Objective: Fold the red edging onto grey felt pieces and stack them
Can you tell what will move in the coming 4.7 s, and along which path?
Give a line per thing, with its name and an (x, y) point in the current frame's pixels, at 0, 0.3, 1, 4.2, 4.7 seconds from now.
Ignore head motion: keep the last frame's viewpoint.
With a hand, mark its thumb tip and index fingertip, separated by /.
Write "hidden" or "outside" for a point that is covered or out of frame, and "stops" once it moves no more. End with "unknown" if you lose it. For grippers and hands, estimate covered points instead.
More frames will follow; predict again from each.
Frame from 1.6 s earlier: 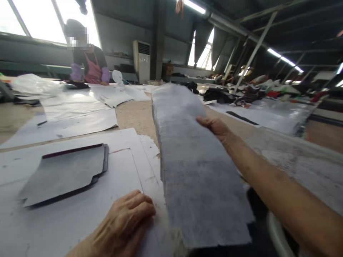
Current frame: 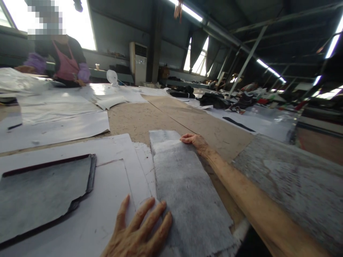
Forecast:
stack of grey felt sheets: (185, 187) (184, 185) (181, 180) stops
left hand: (166, 245)/(170, 217) (165, 247)/(171, 218) (169, 256)/(169, 211) outside outside/(73, 235)

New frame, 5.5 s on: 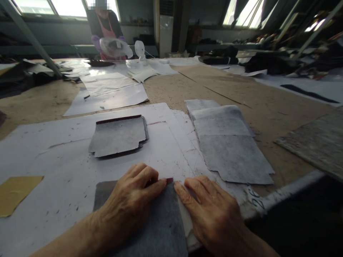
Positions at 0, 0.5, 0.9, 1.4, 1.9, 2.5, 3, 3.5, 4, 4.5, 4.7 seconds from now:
grey felt piece with red edging: (142, 221) (143, 220) (141, 219) (140, 222) (138, 221) (131, 222) (124, 222) (124, 217) (122, 215) (124, 210) (125, 209)
left hand: (157, 183)/(171, 182) (157, 186)/(172, 182) (157, 186)/(172, 182) (131, 184)/(152, 179) (137, 189)/(151, 182) (134, 189)/(148, 183) (110, 194)/(129, 187) (103, 195)/(121, 187) (95, 196)/(113, 186) (77, 229)/(99, 208) (77, 226)/(100, 205)
right hand: (196, 194)/(178, 185) (192, 194)/(175, 184) (190, 191)/(174, 180) (185, 196)/(171, 182) (182, 193)/(164, 186) (158, 194)/(147, 192) (150, 192)/(138, 181) (134, 198)/(126, 191) (126, 193)/(117, 183) (130, 190)/(110, 183) (135, 192)/(107, 184)

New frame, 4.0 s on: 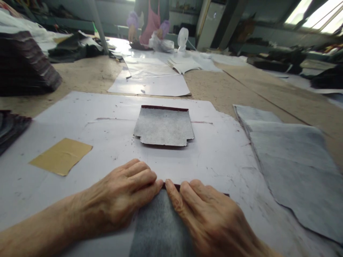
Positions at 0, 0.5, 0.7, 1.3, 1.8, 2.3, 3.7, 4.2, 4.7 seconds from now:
grey felt piece with red edging: (180, 227) (179, 221) (180, 219) (179, 223) (186, 238) (172, 213) (171, 123) (174, 127) (174, 127)
left hand: (149, 191)/(167, 186) (132, 223)/(155, 207) (134, 221)/(155, 204) (130, 227)/(157, 206) (128, 221)/(158, 210) (146, 192)/(153, 192) (150, 103)/(149, 106) unknown
right hand: (187, 202)/(169, 183) (185, 198)/(160, 179) (187, 200)/(156, 179) (190, 201)/(151, 180) (194, 191)/(192, 193) (197, 188)/(189, 195) (187, 107)/(189, 108) (279, 181)/(274, 173) outside/(311, 206)

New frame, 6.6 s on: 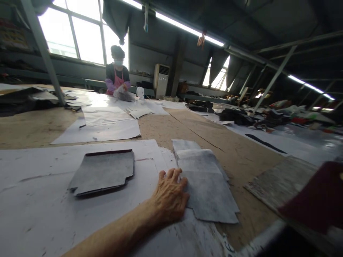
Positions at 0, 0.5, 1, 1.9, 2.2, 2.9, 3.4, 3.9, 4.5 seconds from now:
left hand: (188, 195)/(189, 184) (141, 200)/(142, 193) (116, 234)/(128, 221) (112, 230)/(130, 235) (116, 228)/(130, 234) (119, 225)/(137, 229) (117, 229)/(136, 235) (118, 229)/(135, 237) (120, 232)/(141, 236)

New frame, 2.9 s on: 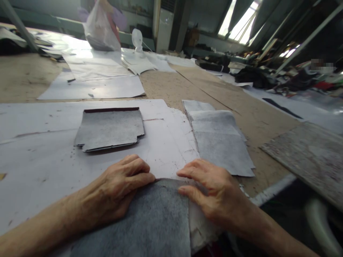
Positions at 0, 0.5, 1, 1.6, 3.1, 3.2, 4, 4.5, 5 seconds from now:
grey felt piece with red edging: (140, 223) (140, 225) (139, 226) (137, 227) (130, 223) (129, 220) (123, 223) (124, 220) (123, 219)
left hand: (140, 179)/(159, 182) (138, 182)/(159, 186) (139, 182)/(158, 188) (142, 184)/(163, 187) (134, 177)/(156, 178) (125, 173)/(147, 174) (116, 176)/(138, 177) (118, 178)/(132, 178) (95, 183)/(119, 184)
right hand: (184, 182)/(178, 177) (190, 196)/(175, 188) (187, 206)/(172, 197) (202, 203)/(186, 190) (173, 197)/(158, 184) (175, 199)/(158, 185) (146, 196)/(135, 187) (150, 194)/(131, 180) (146, 194)/(126, 176)

